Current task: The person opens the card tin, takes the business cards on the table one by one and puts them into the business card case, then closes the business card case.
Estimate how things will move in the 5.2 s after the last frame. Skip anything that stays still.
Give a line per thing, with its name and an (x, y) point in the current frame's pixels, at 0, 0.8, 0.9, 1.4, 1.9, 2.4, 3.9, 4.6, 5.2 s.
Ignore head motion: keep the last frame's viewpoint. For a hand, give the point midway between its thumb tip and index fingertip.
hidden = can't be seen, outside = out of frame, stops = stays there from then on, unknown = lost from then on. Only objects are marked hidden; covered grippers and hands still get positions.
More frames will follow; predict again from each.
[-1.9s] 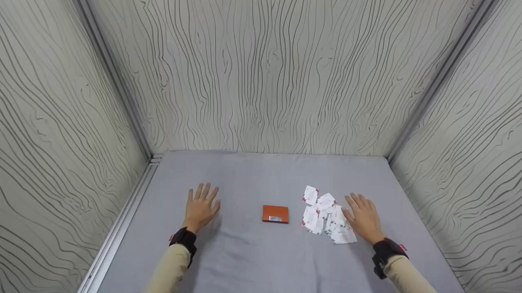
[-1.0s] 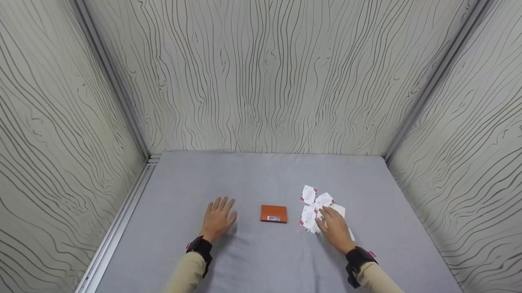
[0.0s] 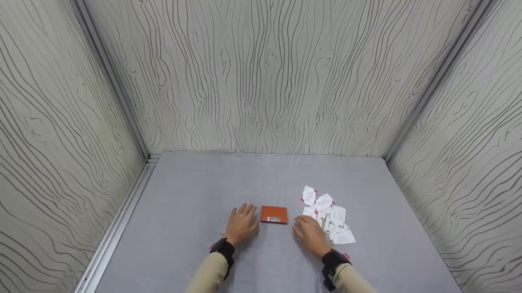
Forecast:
left hand: (263, 220) (271, 223) (271, 223) (273, 222) (274, 221) (273, 225) (273, 224) (269, 213) (270, 214)

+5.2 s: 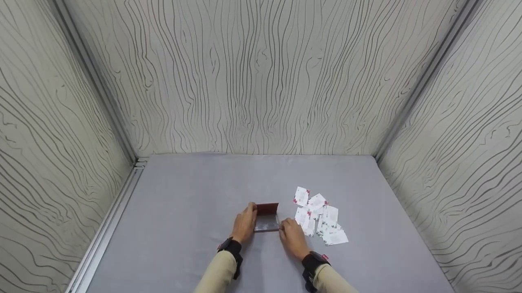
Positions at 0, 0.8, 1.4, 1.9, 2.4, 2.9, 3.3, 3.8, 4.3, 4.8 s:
left hand: (263, 216) (265, 226) stops
right hand: (288, 236) (287, 236) (287, 236) (287, 236) (295, 231) (309, 224) (308, 227) (309, 229) (311, 228) (314, 222)

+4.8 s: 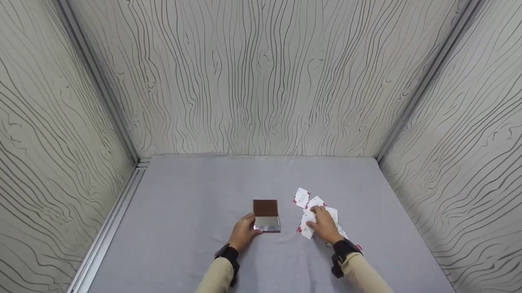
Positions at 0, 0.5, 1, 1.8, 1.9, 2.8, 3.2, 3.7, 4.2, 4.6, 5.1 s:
white business card with red flowers: (307, 225) (307, 227) (305, 226) (288, 218) (286, 217) (273, 219) (269, 219) stops
right hand: (315, 223) (316, 222) (314, 220) (303, 218) (302, 219) (290, 221) (285, 221) (282, 222) stops

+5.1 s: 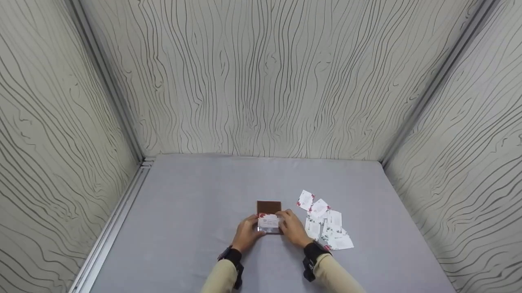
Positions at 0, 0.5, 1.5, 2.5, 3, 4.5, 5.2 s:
right hand: (284, 225) (283, 227) (282, 226) (283, 228) (301, 228) (344, 247) (347, 249)

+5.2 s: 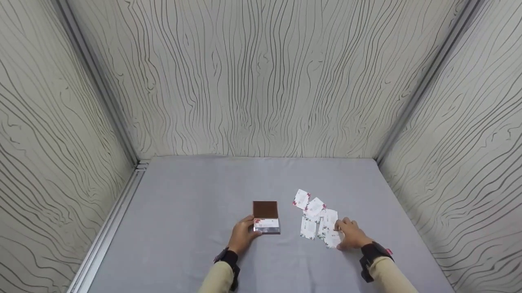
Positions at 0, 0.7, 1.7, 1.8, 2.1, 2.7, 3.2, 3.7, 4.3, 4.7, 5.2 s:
white business card with green leaves: (334, 240) (337, 241) (318, 232) (315, 231) (306, 229) (290, 227) (277, 222) (268, 221) stops
right hand: (344, 246) (345, 240) (329, 232) (327, 231) (318, 228) (301, 227) (291, 221) (282, 221) (280, 223) stops

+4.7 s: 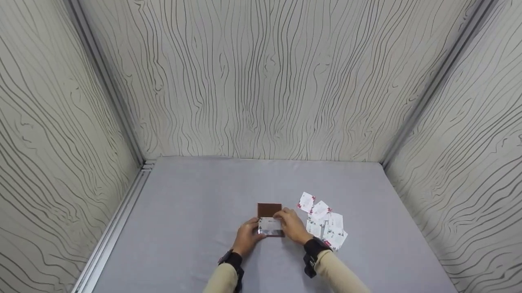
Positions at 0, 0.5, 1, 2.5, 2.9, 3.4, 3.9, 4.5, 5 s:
right hand: (284, 226) (284, 228) (283, 232) (289, 233) (305, 232) (321, 233) (331, 233) (337, 232) (337, 233)

